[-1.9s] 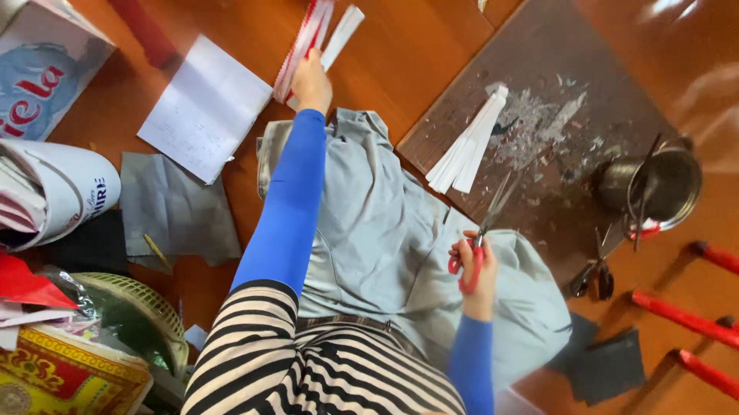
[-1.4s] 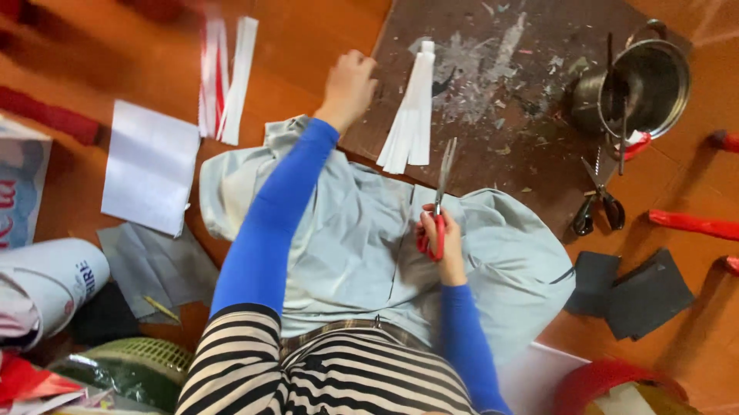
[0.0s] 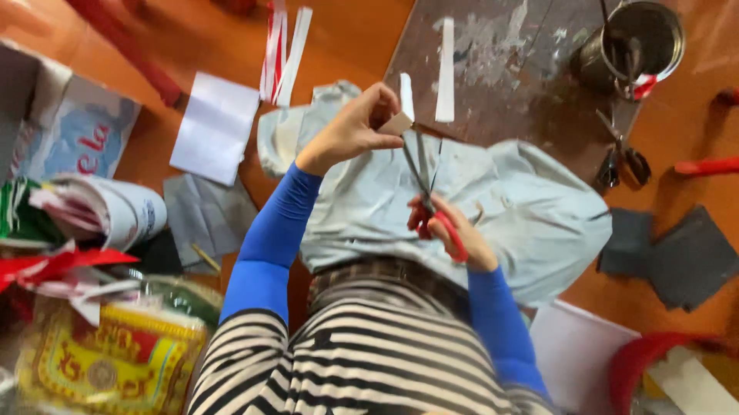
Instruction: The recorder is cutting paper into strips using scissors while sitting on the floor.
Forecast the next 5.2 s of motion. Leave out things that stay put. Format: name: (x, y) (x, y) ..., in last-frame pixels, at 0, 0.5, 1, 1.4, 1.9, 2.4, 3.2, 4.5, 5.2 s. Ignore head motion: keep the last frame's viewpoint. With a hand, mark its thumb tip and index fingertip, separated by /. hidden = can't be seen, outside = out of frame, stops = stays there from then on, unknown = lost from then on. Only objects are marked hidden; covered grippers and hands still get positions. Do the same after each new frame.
red-handled scissors: (428, 202) (407, 249) (418, 243) (430, 231) (452, 217) (515, 184) (402, 226) (388, 219) (390, 217)
white paper strip bundle: (403, 106) (387, 189) (378, 205) (407, 191) (410, 190) (425, 202) (343, 121) (339, 123) (350, 136)
left hand: (402, 141)/(399, 108) (382, 199)/(409, 178) (405, 194)/(396, 208) (408, 193)/(398, 209) (410, 197)/(401, 208) (389, 217)/(393, 215) (340, 114)/(357, 116) (333, 116)/(352, 120) (337, 118)/(358, 124)
right hand: (428, 219)/(411, 202) (426, 272)/(389, 247) (443, 265)/(394, 243) (467, 253)/(405, 235) (452, 244)/(430, 214) (464, 203)/(488, 180) (397, 240)/(391, 222) (369, 239)/(379, 215) (373, 232)/(384, 220)

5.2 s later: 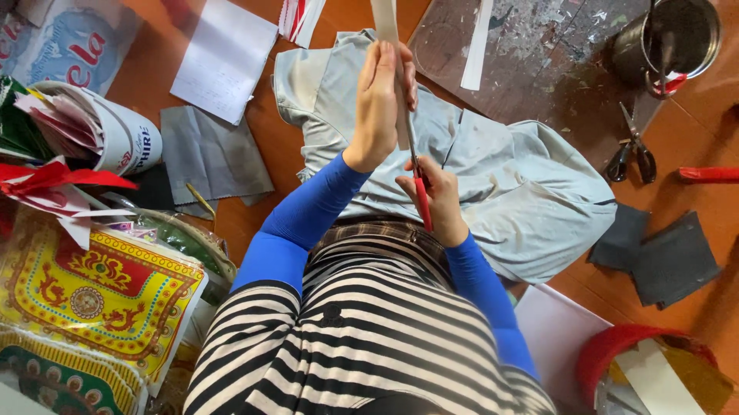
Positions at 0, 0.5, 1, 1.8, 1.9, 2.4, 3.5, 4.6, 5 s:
red-handled scissors: (416, 167) (418, 172) (418, 174) (429, 179) (429, 178) (430, 170) (451, 157) (422, 163) (420, 157)
white paper strip bundle: (393, 69) (396, 82) (400, 105) (419, 123) (417, 126) (426, 142) (436, 109) (406, 29) (406, 46)
left hand: (385, 44)/(405, 55) (381, 38)/(402, 46) (381, 35)/(401, 42) (405, 65)/(405, 62) (406, 68)/(405, 69) (420, 86)/(419, 92) (423, 130)/(426, 140) (400, 17)/(414, 38) (401, 29)/(415, 48)
right hand: (396, 180)/(408, 170) (398, 180)/(416, 178) (398, 179)/(414, 177) (406, 177)/(417, 172) (407, 179)/(418, 175) (410, 174)/(423, 168) (435, 159)/(436, 152) (410, 179)/(410, 158) (403, 170)/(410, 151)

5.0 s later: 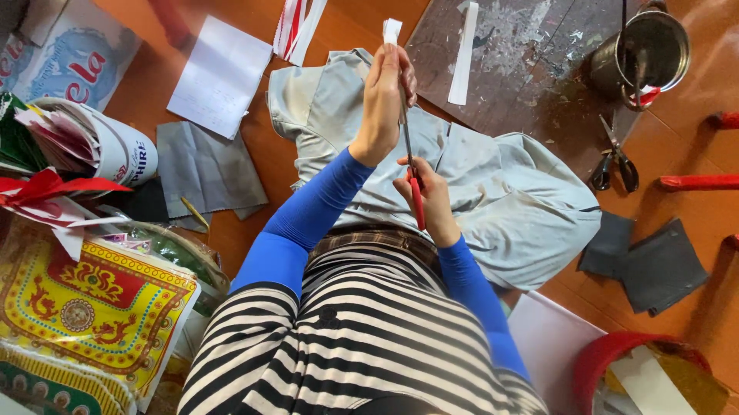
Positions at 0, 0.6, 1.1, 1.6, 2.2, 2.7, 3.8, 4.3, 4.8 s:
red-handled scissors: (411, 168) (415, 171) (412, 175) (411, 174) (415, 174) (422, 177) (422, 176) (431, 166) (547, 135)
white paper strip bundle: (395, 63) (403, 54) (394, 56) (390, 59) (401, 92) (416, 109) (419, 139) (427, 151) (480, 105)
left hand: (390, 48)/(404, 65) (391, 48)/(408, 69) (384, 50)/(399, 71) (381, 44)/(394, 61) (389, 54)/(404, 73) (403, 64)/(412, 74) (413, 90)/(415, 93) (422, 110)/(424, 111) (459, 93)/(460, 90)
right hand: (395, 181)/(401, 163) (396, 180)/(407, 171) (392, 182)/(405, 172) (392, 183)/(405, 172) (396, 180)/(407, 169) (402, 179)/(412, 173) (405, 179)/(413, 168) (412, 176)/(423, 163) (508, 142)/(520, 130)

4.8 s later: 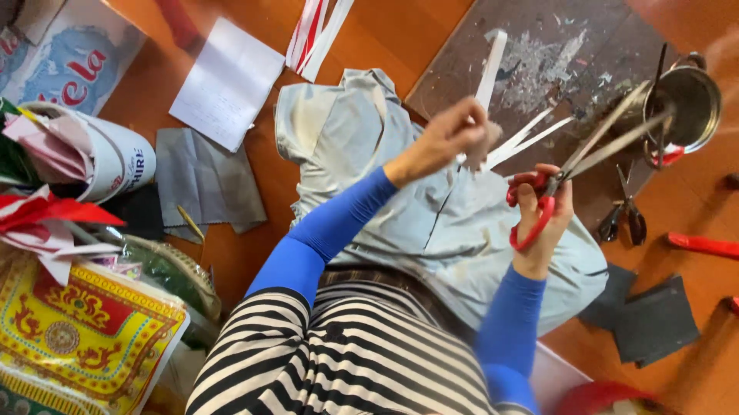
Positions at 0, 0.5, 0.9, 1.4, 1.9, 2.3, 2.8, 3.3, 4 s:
red-handled scissors: (561, 178) (594, 102) (544, 107) (510, 143) (500, 143) (498, 140) (465, 159) (456, 187) (441, 205)
white paper strip bundle: (499, 150) (500, 109) outside outside (315, 12) stops
white paper strip bundle: (491, 73) (491, 73) (491, 73) (491, 73) (464, 65) (464, 72) (440, 79) (448, 133) (411, 189)
left hand: (476, 128)/(476, 125) (464, 125)/(472, 120) (350, 15)/(344, 6) (312, 14)/(308, 8) (483, 16)/(470, 11) (484, 21)/(474, 25) (451, 68)/(454, 61) (458, 142)/(485, 104) (428, 187)/(420, 194)
right hand: (521, 181)/(534, 169) (546, 101)/(565, 91) (514, 115)/(524, 106) (490, 147)/(496, 141) (481, 146)/(485, 140) (480, 140)/(483, 135) (459, 174)/(452, 163) (458, 214)/(433, 197) (469, 237)/(415, 215)

